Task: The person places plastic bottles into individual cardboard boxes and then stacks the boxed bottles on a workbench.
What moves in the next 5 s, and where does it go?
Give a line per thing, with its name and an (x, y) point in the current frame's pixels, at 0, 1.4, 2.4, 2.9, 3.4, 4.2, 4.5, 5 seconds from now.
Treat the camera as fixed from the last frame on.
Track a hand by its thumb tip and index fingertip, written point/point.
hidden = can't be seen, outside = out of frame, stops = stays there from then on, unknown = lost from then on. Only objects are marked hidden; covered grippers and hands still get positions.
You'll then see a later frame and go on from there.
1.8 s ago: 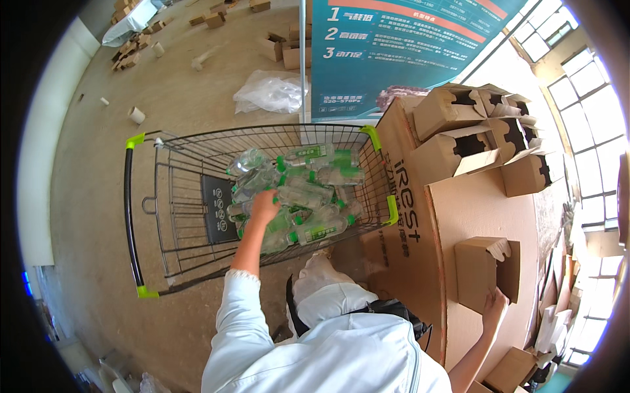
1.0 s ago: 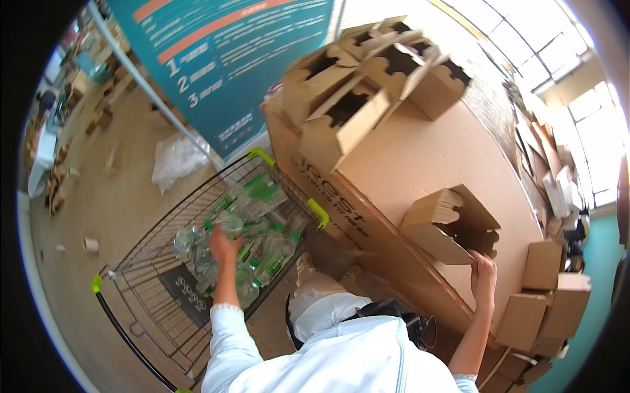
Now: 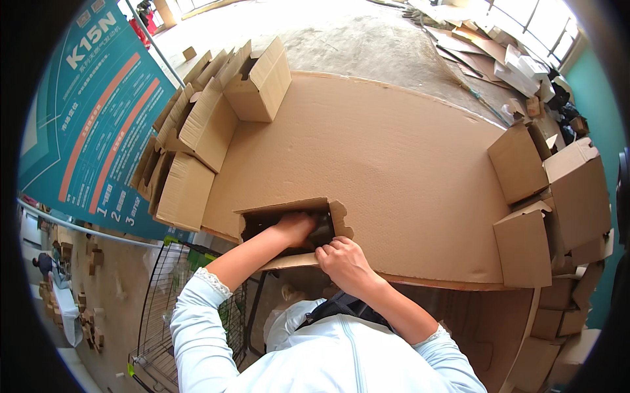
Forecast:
small brown cardboard box: (293, 231) (297, 227) (241, 132) (226, 134) (229, 140) stops
brown cardboard box: (524, 248) (524, 248) (524, 248) (524, 248) (494, 214) (286, 197) (292, 195) (287, 198)
left hand: (310, 245)/(312, 220) (272, 258)/(285, 220) (246, 157)/(230, 137) (229, 162)/(217, 143) (251, 211)/(254, 199) (199, 313)/(189, 308) (196, 289)/(182, 280) (200, 285)/(185, 281)
right hand: (327, 258)/(328, 256) (329, 252)/(314, 210) (270, 187)/(260, 162) (521, 252)/(545, 236) (478, 237)/(481, 238) (316, 200)/(311, 196) (328, 210)/(323, 203) (322, 226)/(317, 216)

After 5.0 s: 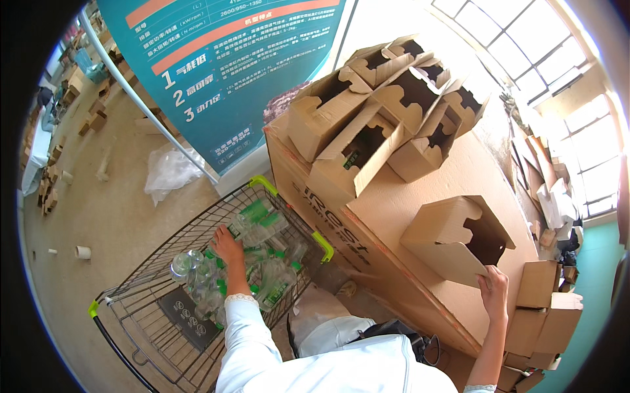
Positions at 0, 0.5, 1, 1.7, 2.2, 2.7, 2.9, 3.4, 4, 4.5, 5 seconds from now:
brown cardboard box: (458, 239) (475, 242) (488, 264) (487, 266) (466, 259) (460, 256) (461, 257) (488, 267) (500, 272) (508, 269) (526, 268)
clear plastic bottle with green cap: (230, 233) (216, 240) (477, 243) (428, 262) hidden hidden hidden (462, 271) hidden hidden hidden
clear plastic bottle with green cap: (279, 286) (279, 286) (279, 286) (279, 286) (279, 286) (273, 277) (263, 276) (520, 279) (461, 255) (455, 250) (471, 256)
left hand: (239, 239)/(223, 227) (207, 250)/(201, 224) (483, 270)/(496, 239) (444, 268)/(448, 259) (256, 252)/(250, 249) (282, 292)/(265, 275) (271, 285)/(255, 273) (455, 309)/(462, 198) (440, 256)/(448, 237) (440, 244)/(440, 236) (466, 258)/(463, 249)
right hand: (480, 277)/(483, 270) (475, 279)/(484, 266) (471, 293)/(477, 293) (471, 296)/(475, 296) (480, 296)/(486, 292) (479, 303)/(484, 297) (477, 304)/(482, 296) (469, 296)/(473, 295) (466, 297)/(467, 295) (471, 300)/(474, 297) (481, 298)/(496, 288)

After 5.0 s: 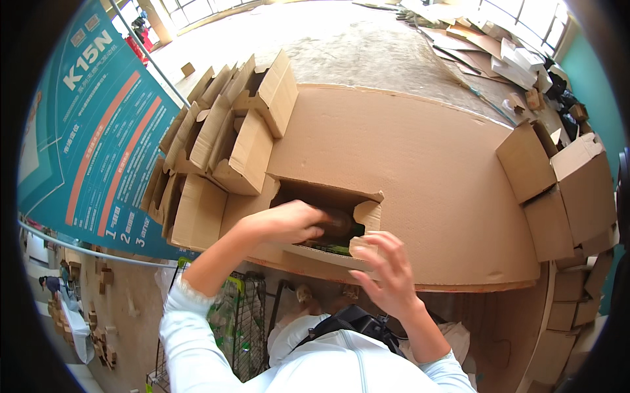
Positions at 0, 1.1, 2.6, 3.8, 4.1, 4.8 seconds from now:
brown cardboard box: (323, 221) (327, 227) (326, 88) stops
left hand: (315, 234)/(320, 222) (286, 246)/(317, 190) (303, 96)/(316, 66) (305, 251)/(309, 226) (332, 253)/(333, 229) (315, 275)/(313, 262)
right hand: (356, 270)/(362, 250) (367, 270)/(366, 219) (358, 107)/(354, 76) (527, 262)/(540, 240) (595, 214)/(607, 198) (586, 216)/(589, 218)

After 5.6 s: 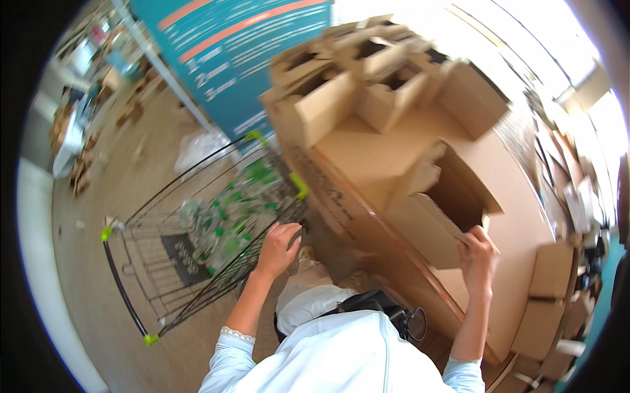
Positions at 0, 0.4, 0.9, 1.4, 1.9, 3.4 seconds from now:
clear plastic bottle with green cap: hidden (262, 229) (269, 229) (218, 187) (477, 183) (430, 207)
left hand: (298, 240)/(297, 228) (241, 227)/(237, 221) (275, 243)/(259, 223) (222, 193)/(215, 181) (464, 216)/(486, 167) (235, 183)/(233, 177)
right hand: (461, 245)/(467, 246) (457, 242)/(459, 234) (454, 267)/(464, 243) (458, 254)/(468, 238) (446, 252)/(464, 226) (463, 265)/(460, 252)

